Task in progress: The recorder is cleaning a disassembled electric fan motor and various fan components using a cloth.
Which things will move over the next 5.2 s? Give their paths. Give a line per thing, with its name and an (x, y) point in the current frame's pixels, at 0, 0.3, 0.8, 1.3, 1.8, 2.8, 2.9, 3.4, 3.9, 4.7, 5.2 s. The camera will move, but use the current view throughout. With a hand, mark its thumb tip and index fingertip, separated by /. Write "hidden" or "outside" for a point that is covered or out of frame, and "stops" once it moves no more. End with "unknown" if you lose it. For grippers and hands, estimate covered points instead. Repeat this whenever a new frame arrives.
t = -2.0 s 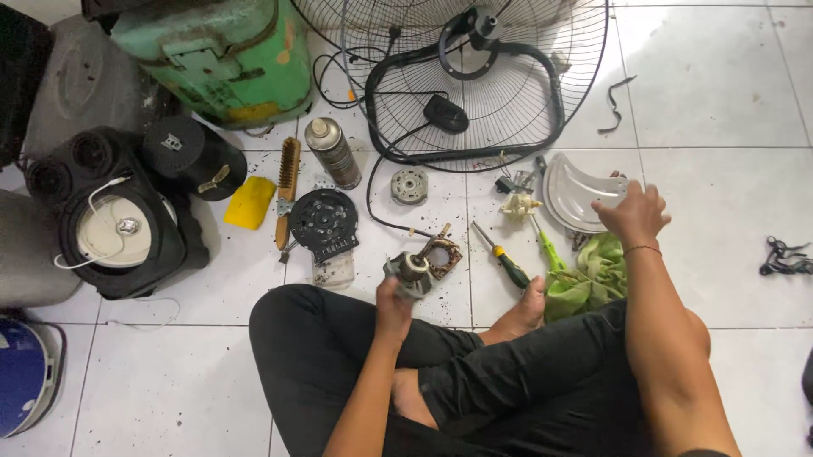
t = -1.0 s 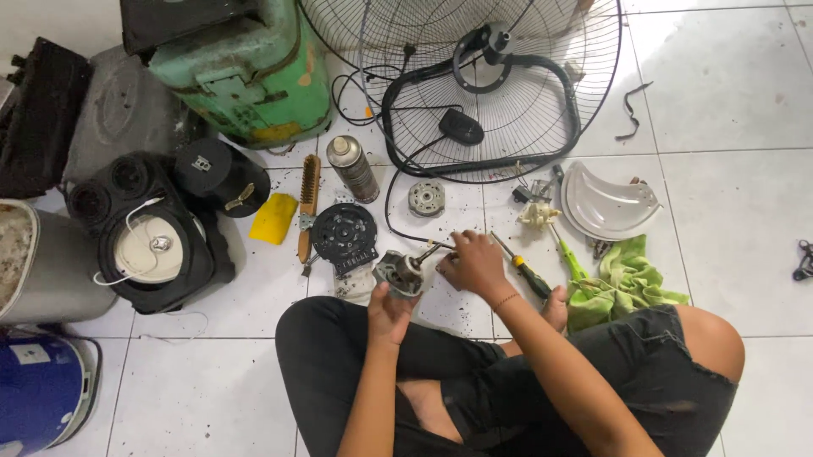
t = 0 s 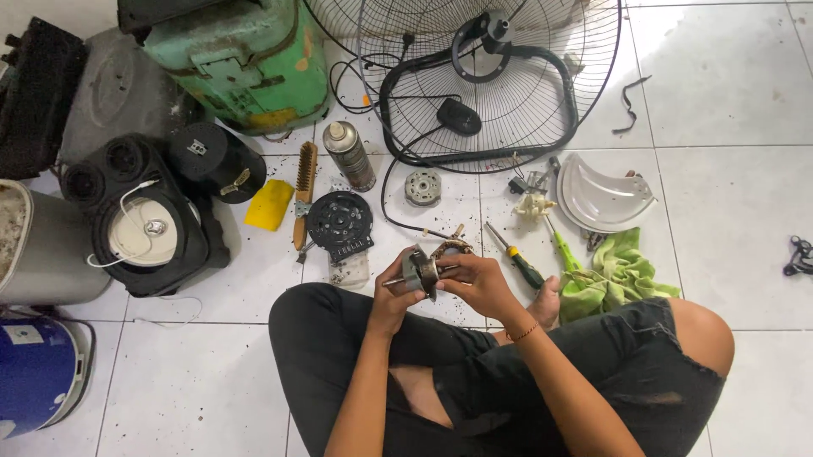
motor rotor with shaft and metal housing: (417, 273) (418, 274) (393, 260) (384, 265) (394, 267) (402, 266) (403, 267) (404, 263) (412, 265) (426, 272) (422, 274)
copper-wound motor stator: (451, 256) (451, 257) (450, 259) (462, 245) (493, 239) (497, 245) (500, 244) (486, 245) (468, 259) (450, 274) (444, 274)
left hand: (425, 294)/(409, 248) (429, 296)/(413, 251) (374, 260)/(386, 251) (358, 256)/(383, 252) (366, 258)/(402, 252) (373, 257)/(408, 252) (375, 258)/(410, 252) (376, 257)/(408, 254) (391, 260)/(417, 254) (416, 273)/(427, 253) (408, 277)/(427, 261)
right hand: (437, 286)/(438, 263) (440, 286)/(438, 260) (437, 276)/(467, 241) (469, 236)/(456, 243) (482, 257)/(495, 241) (528, 233)/(483, 237) (534, 230)/(487, 235) (505, 238)/(479, 242) (478, 252)/(464, 261) (444, 294)/(452, 266) (438, 301)/(452, 265)

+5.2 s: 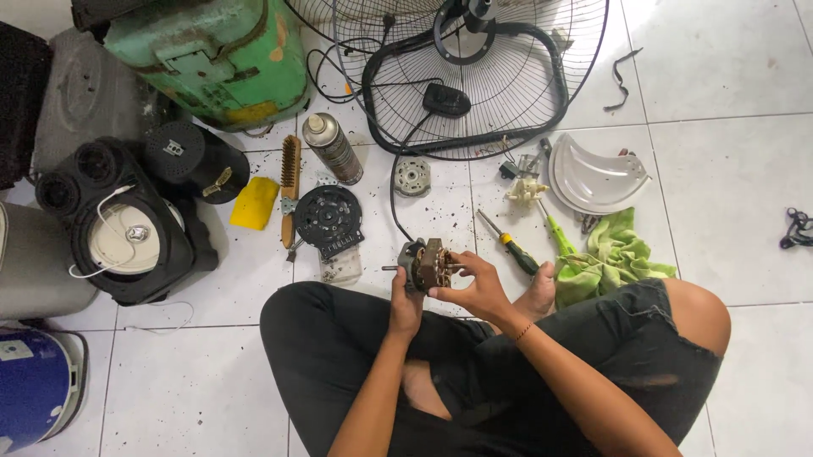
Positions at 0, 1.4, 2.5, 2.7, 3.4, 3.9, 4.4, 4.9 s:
copper-wound motor stator: (434, 267) (434, 268) (436, 263) (430, 265) (423, 263) (406, 260) stops
perforated silver motor end cap: (412, 175) (412, 175) (412, 175) (412, 175) (412, 175) (412, 175) (412, 175) (418, 195)
left hand: (398, 270)/(417, 253) (408, 272)/(419, 252) (429, 271)/(416, 240) (428, 271)/(413, 242) (422, 273)/(412, 249) (399, 265)/(390, 247) (386, 271)/(387, 256) (386, 271)/(390, 256)
right hand: (428, 294)/(441, 257) (426, 299)/(443, 264) (432, 286)/(448, 251) (429, 298)/(446, 249) (451, 262)/(442, 246) (435, 232)/(440, 214) (408, 208)/(416, 162) (417, 215)/(436, 184)

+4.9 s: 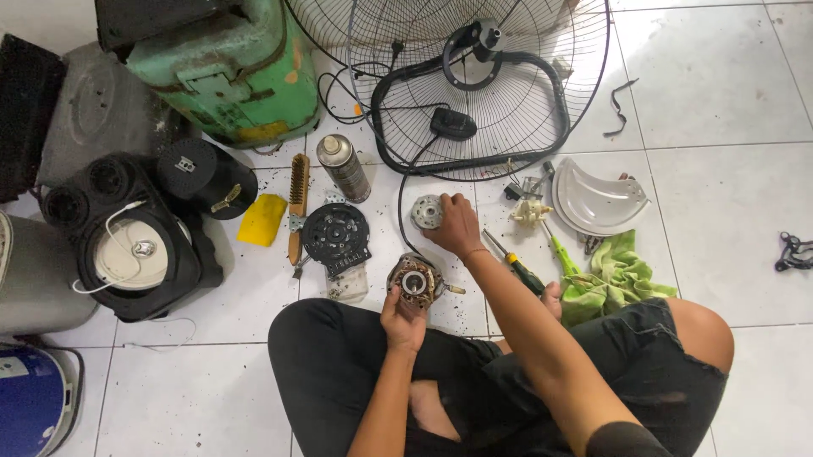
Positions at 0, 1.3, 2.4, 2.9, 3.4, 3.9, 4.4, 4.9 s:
motor rotor with shaft and metal housing: (414, 282) (417, 274) (429, 277) (434, 280) (435, 279) (434, 280) (432, 280) hidden
copper-wound motor stator: (414, 281) (419, 274) (429, 277) (434, 279) (433, 278) stops
perforated silver motor end cap: (428, 212) (510, 245) (486, 263) (498, 258) (500, 258) (495, 263) (478, 281) (458, 286)
left hand: (396, 287)/(400, 272) (398, 276)/(406, 264) (413, 278)/(410, 261) (421, 281)/(415, 261) (420, 281)/(415, 262) (422, 281)/(415, 262) (413, 278)/(416, 258) (408, 280)/(416, 262)
right hand: (425, 232)/(444, 202) (517, 251)/(506, 232) (500, 251)/(481, 243) (518, 262)/(498, 221) (498, 259)/(495, 225) (473, 284)/(487, 237) (448, 305)/(476, 247) (431, 303)/(457, 261)

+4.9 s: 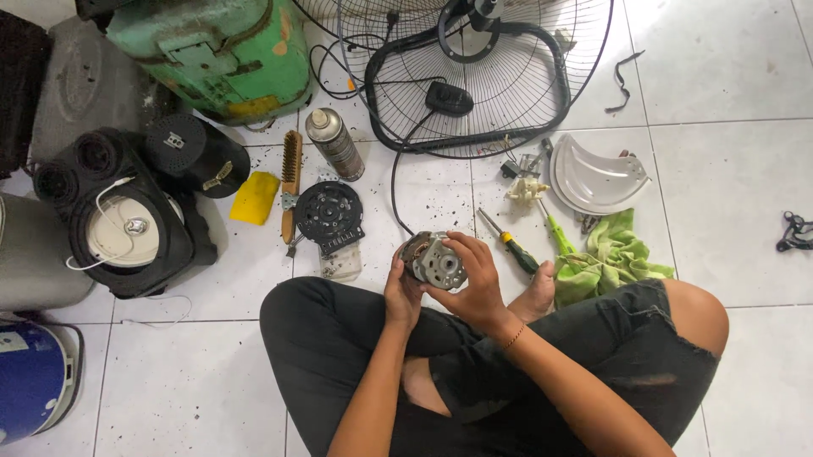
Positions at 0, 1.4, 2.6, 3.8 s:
copper-wound motor stator: (419, 255) (423, 260) (431, 270) (433, 271)
left hand: (398, 261)/(407, 243) (444, 286)/(421, 245) (435, 281)/(428, 256) (441, 282)/(430, 253)
right hand: (418, 282)/(443, 241) (432, 281)/(444, 248) (421, 307)/(436, 242) (428, 313)/(439, 245)

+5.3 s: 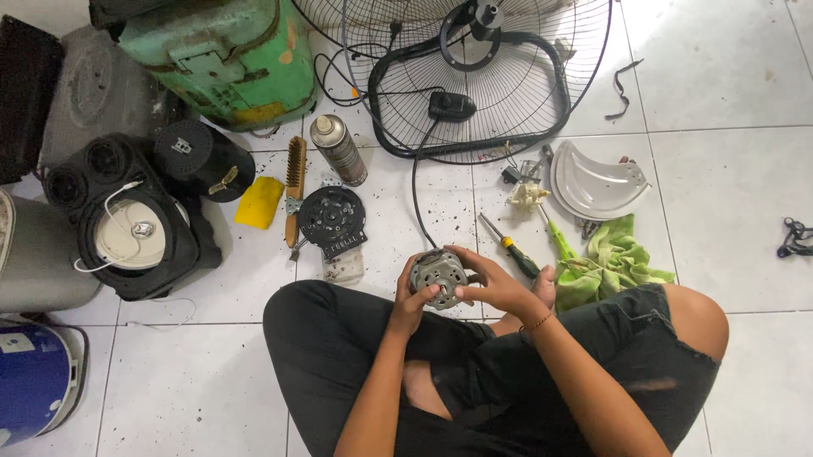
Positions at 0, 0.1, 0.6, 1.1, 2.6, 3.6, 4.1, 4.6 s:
copper-wound motor stator: (437, 275) (436, 276) (433, 275) (428, 268) (414, 260) (428, 270) (422, 267) (412, 265)
perforated silver motor end cap: (438, 281) (437, 282) (434, 279) (431, 272) (416, 264) (431, 274) (431, 266) hidden
light green cloth: (608, 263) (608, 263) (608, 263) (608, 263) (589, 240) (464, 238) (470, 237) (436, 263)
left hand: (439, 286)/(433, 254) (438, 289)/(433, 256) (429, 278)/(429, 257) (436, 278)/(417, 250) (414, 274)/(402, 250) (434, 276)/(417, 249) (444, 274)/(414, 249) (430, 271)/(409, 246)
right hand: (449, 290)/(449, 241) (448, 285)/(446, 249) (445, 278)/(441, 253) (455, 255)/(451, 235) (606, 251)/(611, 232) (465, 246)/(462, 244) (458, 255)/(464, 250) (442, 282)/(447, 267)

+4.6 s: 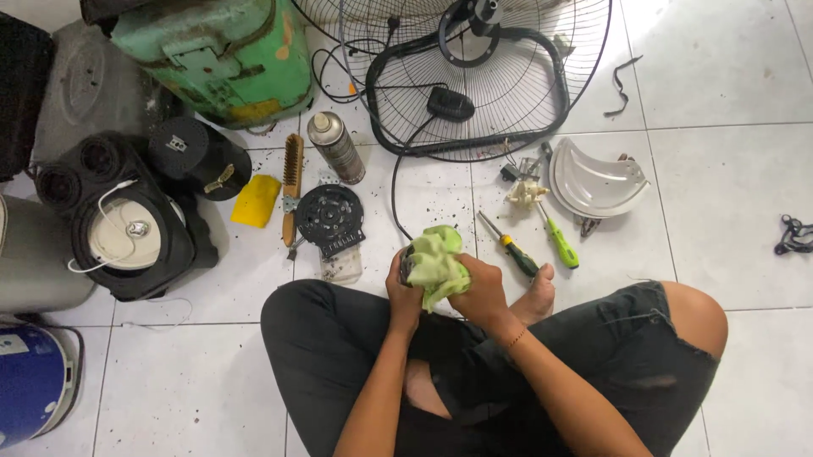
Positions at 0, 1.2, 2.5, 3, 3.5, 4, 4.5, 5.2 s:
light green cloth: (436, 263) (439, 261) (442, 260) (433, 259) (425, 271) (453, 246) (433, 261) (437, 258)
left hand: (429, 272)/(408, 246) (417, 268)/(417, 256) (418, 260)/(413, 249) (410, 266)/(406, 252) (402, 266)/(416, 256) (408, 262)/(412, 253) (434, 278)/(415, 250) (429, 275)/(415, 254)
right hand: (441, 282)/(446, 268) (432, 282)/(447, 259) (435, 274)/(447, 258) (417, 296)/(446, 245) (432, 293)/(431, 257) (437, 282)/(447, 245) (429, 282)/(431, 259) (436, 281)/(439, 262)

